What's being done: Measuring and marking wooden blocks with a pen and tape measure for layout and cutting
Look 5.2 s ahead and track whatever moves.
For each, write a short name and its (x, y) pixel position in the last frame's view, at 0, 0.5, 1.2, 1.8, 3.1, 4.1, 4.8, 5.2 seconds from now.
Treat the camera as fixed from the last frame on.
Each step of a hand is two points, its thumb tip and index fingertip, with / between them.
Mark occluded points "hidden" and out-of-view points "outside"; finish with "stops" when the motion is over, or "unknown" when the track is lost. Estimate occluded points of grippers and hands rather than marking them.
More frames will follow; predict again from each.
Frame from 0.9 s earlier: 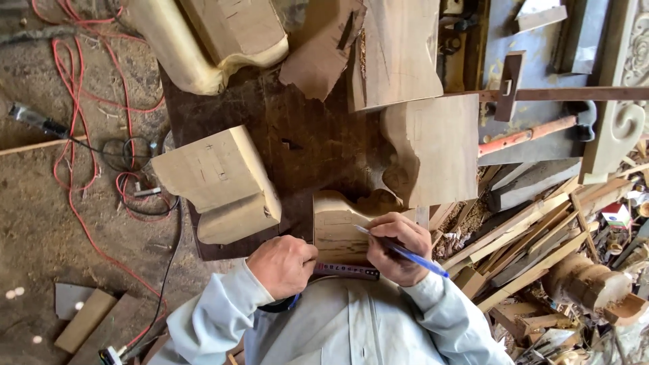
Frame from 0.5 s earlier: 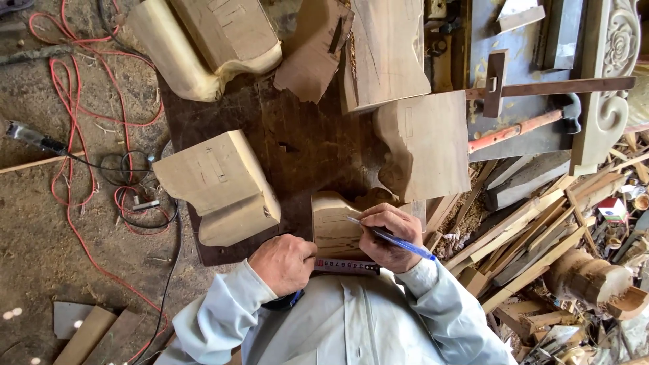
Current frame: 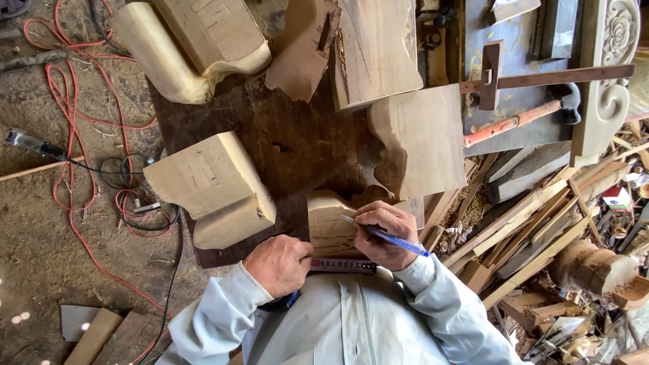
blue ballpoint pen: (387, 236) (387, 236) (385, 236) (361, 238) (357, 240) (420, 260) (343, 207) (333, 273)
blue and black tape measure: (297, 284) (297, 284) (296, 285) (295, 286) (295, 288) (289, 293) (298, 305) (251, 311)
curved wooden block with dark streaks: (347, 225) (347, 225) (347, 225) (347, 225) (347, 225) (347, 225) (311, 220) (320, 199)
left hand: (301, 259)/(290, 265) (302, 259)/(292, 266) (300, 259)/(290, 267) (307, 258)/(295, 270) (308, 258)/(294, 268) (301, 266)/(285, 277) (309, 284)/(299, 294) (267, 290)/(268, 302)
right hand: (358, 224)/(356, 224) (358, 223)/(357, 224) (356, 222)/(356, 225) (328, 224)/(328, 230) (326, 226)/(327, 233) (410, 242)/(408, 230) (330, 203)/(323, 188) (304, 259)/(301, 256)

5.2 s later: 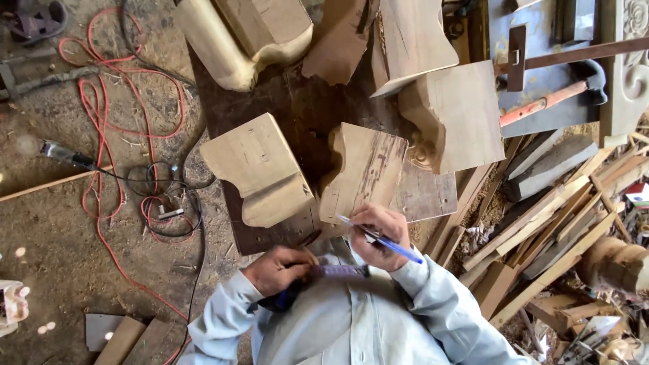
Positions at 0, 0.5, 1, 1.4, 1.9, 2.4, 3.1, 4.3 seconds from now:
blue ballpoint pen: (381, 240) (376, 240) (374, 241) (369, 239) (370, 240) (369, 244) (376, 221) (406, 173)
blue and black tape measure: (297, 286) (293, 274) (293, 273) (291, 273) (290, 274) (290, 274) (293, 273) (283, 275)
left hand: (312, 266)/(313, 277) (304, 251)/(299, 265) (304, 250)/(299, 263) (303, 249)/(298, 263) (303, 250)/(297, 263) (303, 250)/(297, 263) (303, 249)/(296, 263) (298, 252)/(298, 264)
right hand: (351, 228)/(349, 224) (349, 221)/(347, 228) (348, 222)/(346, 230) (345, 222)/(341, 226) (346, 222)/(344, 229) (346, 223)/(344, 232) (351, 204)/(351, 210) (390, 156)/(382, 147)

